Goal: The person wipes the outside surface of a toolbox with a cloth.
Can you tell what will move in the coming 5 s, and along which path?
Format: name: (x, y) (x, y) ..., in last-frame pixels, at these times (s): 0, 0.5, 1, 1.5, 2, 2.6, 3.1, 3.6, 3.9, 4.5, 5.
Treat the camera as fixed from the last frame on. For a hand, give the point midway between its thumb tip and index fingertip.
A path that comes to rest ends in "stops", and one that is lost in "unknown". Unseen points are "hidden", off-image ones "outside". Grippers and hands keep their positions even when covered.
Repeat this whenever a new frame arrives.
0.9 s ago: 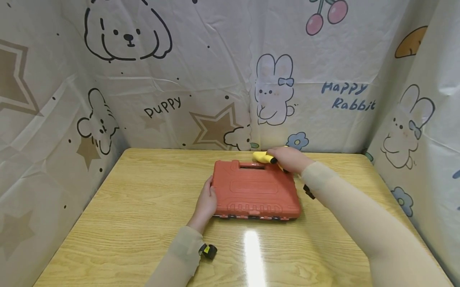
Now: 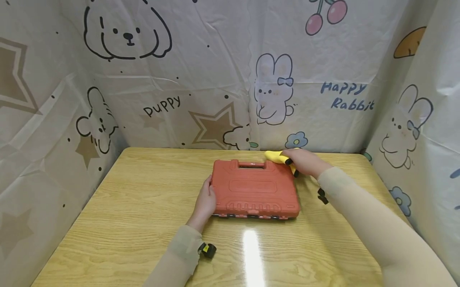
yellow cloth with black trim: (282, 160) (290, 161) (296, 168) (300, 174) (304, 180) (308, 195) (311, 207) (314, 215) (314, 219) (315, 225) (316, 225)
right hand: (278, 160) (282, 160) (288, 161) (290, 168) (292, 173) (296, 191) (298, 202) (301, 210) (301, 214) (300, 221) (300, 221)

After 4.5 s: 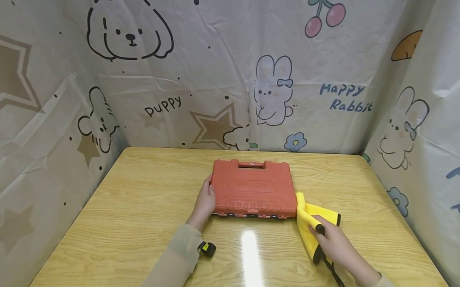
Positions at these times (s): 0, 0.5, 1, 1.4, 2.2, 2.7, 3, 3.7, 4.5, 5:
yellow cloth with black trim: (314, 224) (315, 224) (314, 224) (313, 225) (307, 230) (298, 234) (291, 235) (266, 237) (245, 238) (237, 237)
right hand: (299, 221) (299, 221) (299, 222) (298, 222) (290, 224) (282, 225) (276, 225) (255, 225) (236, 225) (228, 225)

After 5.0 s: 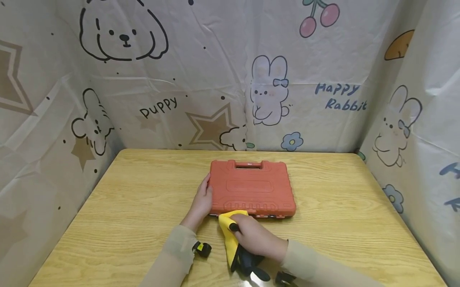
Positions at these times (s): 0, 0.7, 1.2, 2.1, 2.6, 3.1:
yellow cloth with black trim: (235, 238) (227, 236) (222, 236) (232, 235) (243, 211) (266, 181)
right hand: (226, 226) (219, 226) (214, 227) (223, 224) (242, 192) (273, 165)

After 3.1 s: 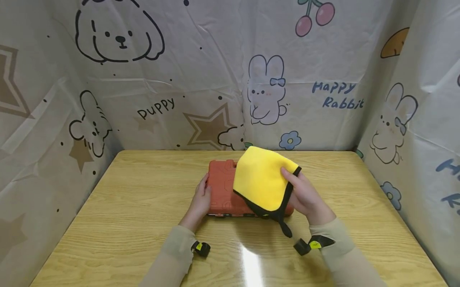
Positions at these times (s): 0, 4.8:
left hand: (205, 177) (214, 187)

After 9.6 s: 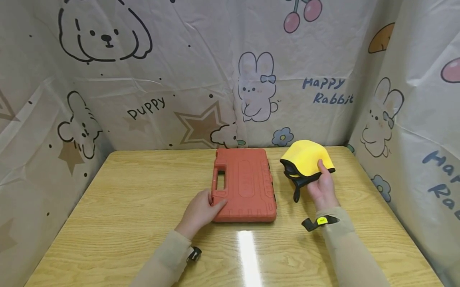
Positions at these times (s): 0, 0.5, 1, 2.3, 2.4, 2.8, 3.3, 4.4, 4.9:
yellow cloth with black trim: (306, 162) (306, 162) (306, 162) (309, 169) (305, 176) (275, 204) (232, 216) (234, 224) (249, 224)
left hand: (216, 199) (211, 182) (210, 178) stops

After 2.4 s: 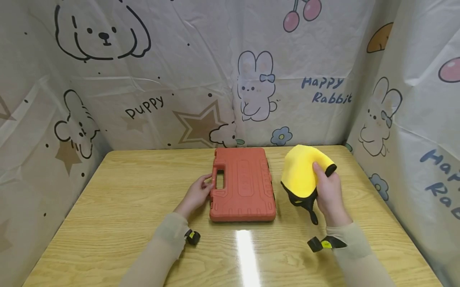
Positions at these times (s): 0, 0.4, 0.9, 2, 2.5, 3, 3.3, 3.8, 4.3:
yellow cloth with black trim: (304, 175) (275, 203) (232, 216) (233, 223) (249, 223) (265, 223) (272, 222) (278, 221) (283, 220)
right hand: (306, 159) (267, 193) (217, 224) (222, 230) (233, 231) (248, 229) (255, 230) (260, 231) (267, 230)

